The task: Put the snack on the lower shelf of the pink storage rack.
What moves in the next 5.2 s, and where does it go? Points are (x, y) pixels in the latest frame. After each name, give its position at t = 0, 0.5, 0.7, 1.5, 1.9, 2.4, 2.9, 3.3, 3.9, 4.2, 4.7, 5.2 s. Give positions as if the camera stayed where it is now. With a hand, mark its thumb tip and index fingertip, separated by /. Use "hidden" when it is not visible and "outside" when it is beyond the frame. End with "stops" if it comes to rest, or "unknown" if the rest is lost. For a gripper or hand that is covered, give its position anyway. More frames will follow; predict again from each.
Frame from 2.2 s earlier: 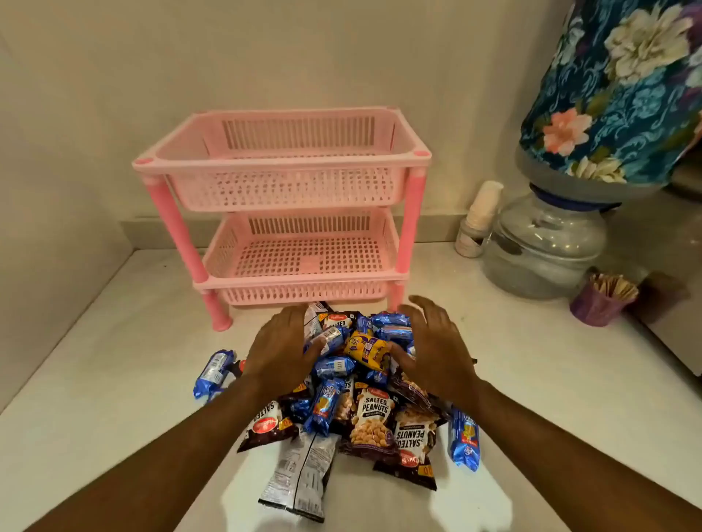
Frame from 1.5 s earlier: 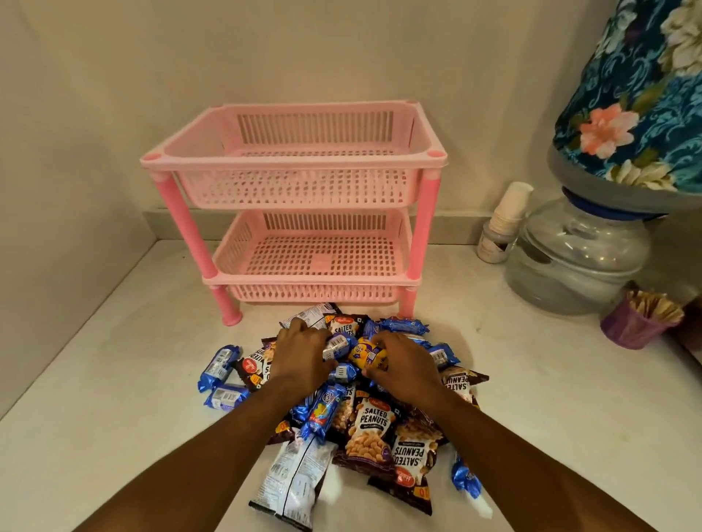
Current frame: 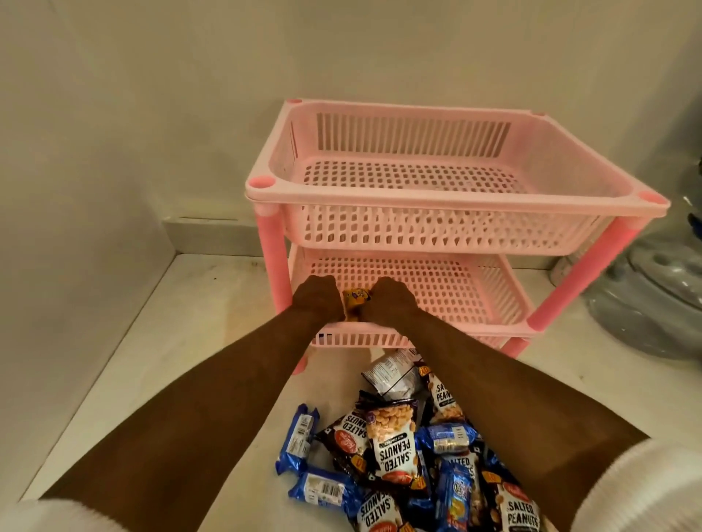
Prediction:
blue biscuit packet: (321, 336) (321, 336) (320, 336) (321, 305) stops
salted peanuts packet: (394, 442) (394, 442) (394, 442) (393, 449) (411, 447) (433, 383) (413, 286) (417, 305) (410, 306) (418, 306) (422, 315) (422, 315)
salted peanuts packet: (443, 395) (443, 395) (443, 395) (446, 391) (436, 389) (481, 357) (459, 283) (439, 305) (434, 303) (439, 301) (450, 304) (450, 304)
salted peanuts packet: (395, 373) (395, 373) (395, 373) (395, 373) (395, 373) (395, 373) (395, 373) (395, 373) (395, 373) (395, 373) (414, 370) (407, 368)
blue biscuit packet: (449, 437) (449, 437) (449, 437) (449, 437) (449, 437) (449, 437) (449, 437) (449, 437) (449, 437) (449, 437) (425, 412) (440, 404)
left hand: (344, 315)/(331, 290) (331, 303)/(325, 287) (335, 299)/(329, 283) (399, 439)/(378, 401) (414, 444)/(396, 410) (420, 370)/(412, 336) (402, 273)/(409, 267) (405, 308)/(412, 283) (402, 317)/(408, 287) (412, 311)/(412, 288) (415, 379)/(413, 367) (408, 384)/(385, 359)
right hand: (351, 311)/(371, 303) (348, 316)/(374, 301) (351, 312)/(378, 303) (442, 402)/(468, 418) (432, 403)/(459, 414) (486, 371)/(504, 354) (455, 275)/(476, 275) (444, 306)/(455, 300) (436, 323)/(430, 290) (437, 318)/(433, 287) (439, 400)/(438, 384) (423, 416)/(439, 407)

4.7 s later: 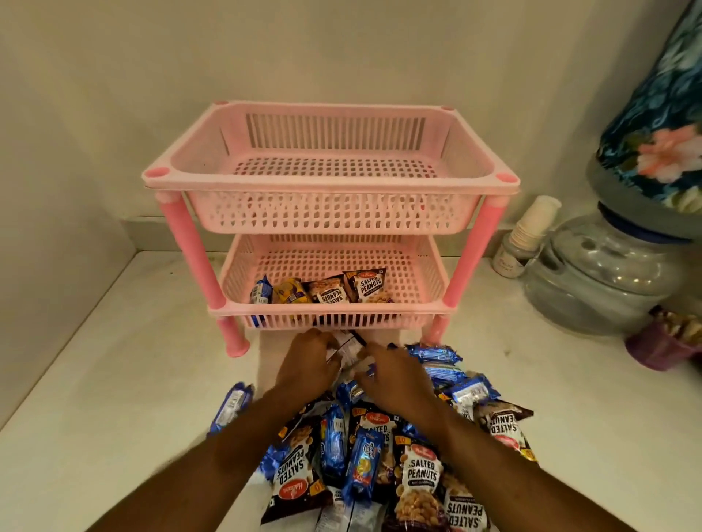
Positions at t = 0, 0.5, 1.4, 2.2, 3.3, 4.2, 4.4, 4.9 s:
salted peanuts packet: (347, 350) (345, 351) (351, 363) (356, 248) (392, 253) (378, 255) stops
blue biscuit packet: (351, 386) (360, 377) (380, 358) (394, 277) (416, 294) (416, 294) (416, 294) (408, 292)
left hand: (338, 355)/(339, 345) (338, 362)/(321, 341) (355, 382)/(344, 362) (371, 266)/(348, 246) (357, 255)/(357, 246) (359, 296)/(372, 283) (366, 297)/(373, 283) (371, 290)/(370, 276)
right hand: (354, 371)/(357, 358) (344, 387)/(359, 380) (373, 366)/(392, 344) (394, 285)/(412, 261) (401, 257)/(405, 247) (390, 253)/(392, 241) (390, 256)/(393, 239) (401, 288)/(406, 270)

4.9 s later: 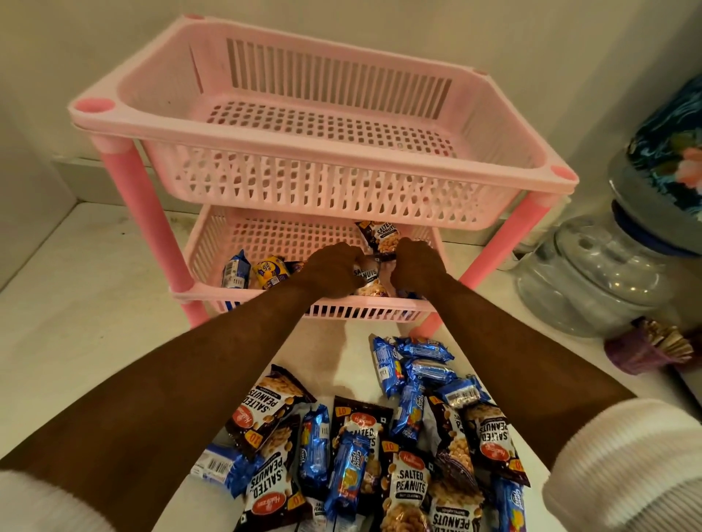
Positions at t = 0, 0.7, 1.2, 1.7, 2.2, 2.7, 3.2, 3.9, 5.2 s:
salted peanuts packet: (263, 405) (263, 405) (272, 398) (280, 391) (311, 363) (326, 246) (315, 235) (313, 233) (318, 239)
blue biscuit packet: (386, 364) (386, 364) (386, 364) (371, 356) (358, 359) (362, 242) (354, 234) (341, 232) (356, 237)
left hand: (366, 279)/(365, 262) (354, 288)/(356, 276) (322, 373)/(329, 357) (291, 403)/(267, 370) (313, 373)/(322, 343) (327, 234)/(333, 212) (322, 232)/(307, 213) (315, 260)/(320, 226) (315, 407)/(313, 376)
right hand: (397, 277)/(403, 257) (396, 281)/(403, 263) (384, 355)/(386, 345) (368, 384)/(381, 362) (358, 386)/(372, 349) (359, 251)/(379, 243) (345, 234)/(365, 216) (345, 260)/(345, 244) (357, 404)/(358, 379)

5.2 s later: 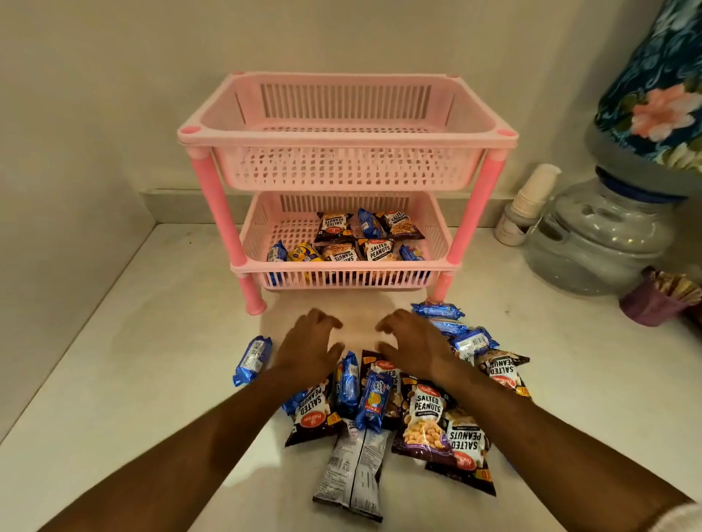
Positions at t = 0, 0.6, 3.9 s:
blue biscuit packet: (349, 380) (350, 365) hidden
salted peanuts packet: (384, 375) (378, 365) (310, 224)
left hand: (343, 344)/(341, 323) (362, 374)/(337, 360) (297, 233)/(295, 221)
right hand: (377, 343)/(378, 326) (387, 362)/(392, 353) (320, 241)/(309, 222)

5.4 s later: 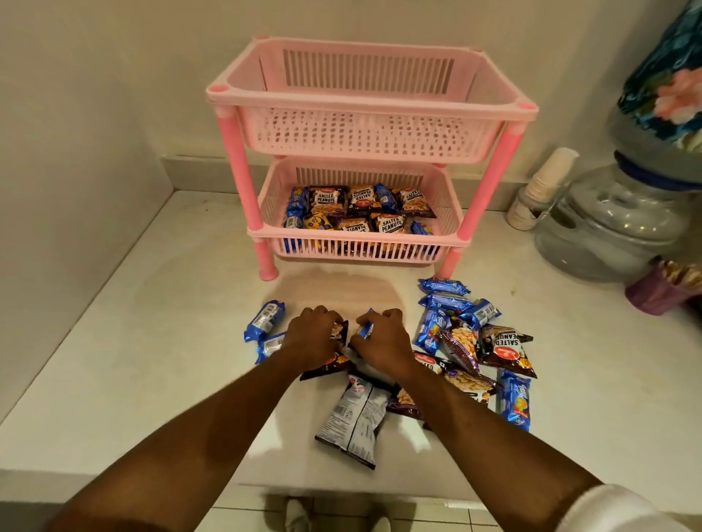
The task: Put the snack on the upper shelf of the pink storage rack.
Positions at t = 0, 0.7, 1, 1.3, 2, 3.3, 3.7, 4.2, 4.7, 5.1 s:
salted peanuts packet: (332, 349) (351, 257) (308, 135) (289, 23) (286, 112) (280, 122) (284, 124) stops
blue biscuit packet: (364, 331) (383, 261) (367, 146) (340, 31) (328, 121) (327, 122) (325, 126) stops
purple-edged salted peanuts packet: (415, 386) (415, 386) (415, 386) (415, 386) (415, 386) (415, 386) (415, 386) (415, 386) (426, 383) (429, 372)
left hand: (341, 345)/(341, 320) (355, 249)/(354, 224) (308, 121)/(310, 94) (284, 11)/outside (296, 99)/(300, 88) (280, 101)/(295, 101) (348, 72)/(356, 67) (424, 324)/(428, 306) (436, 411)/(437, 355) (426, 381)/(435, 353)
right hand: (354, 338)/(360, 322) (382, 260)/(386, 249) (370, 135)/(366, 119) (342, 21)/(330, 3) (335, 110)/(313, 109) (331, 108)/(321, 97) (364, 68)/(364, 52) (453, 287)/(457, 269) (445, 357)/(458, 316) (471, 327)/(465, 313)

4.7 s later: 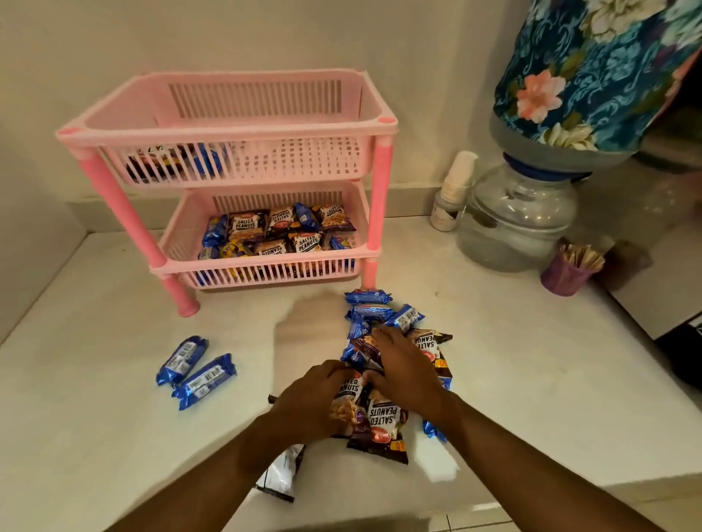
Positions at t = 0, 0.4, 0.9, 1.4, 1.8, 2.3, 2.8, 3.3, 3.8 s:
purple-edged salted peanuts packet: (347, 399) (348, 388) (284, 267) (189, 69) (228, 112) (238, 155) (247, 149) (243, 157) (243, 157)
purple-edged salted peanuts packet: (370, 351) (380, 343) (356, 245) (252, 40) (274, 111) (286, 136) (291, 148) (303, 155) (303, 155)
left hand: (354, 428)/(356, 368) (343, 398)/(353, 368) (290, 268)/(302, 244) (195, 66)/(207, 44) (235, 111)/(242, 103) (242, 136)/(252, 136) (238, 141)/(254, 127) (266, 106)/(264, 99) (345, 262)/(350, 261)
right hand: (364, 370)/(375, 326) (380, 336)/(378, 322) (377, 243)/(356, 214) (288, 40)/outside (283, 107)/(263, 100) (298, 129)/(285, 120) (308, 135)/(292, 138) (305, 107)/(309, 100) (389, 201)/(388, 197)

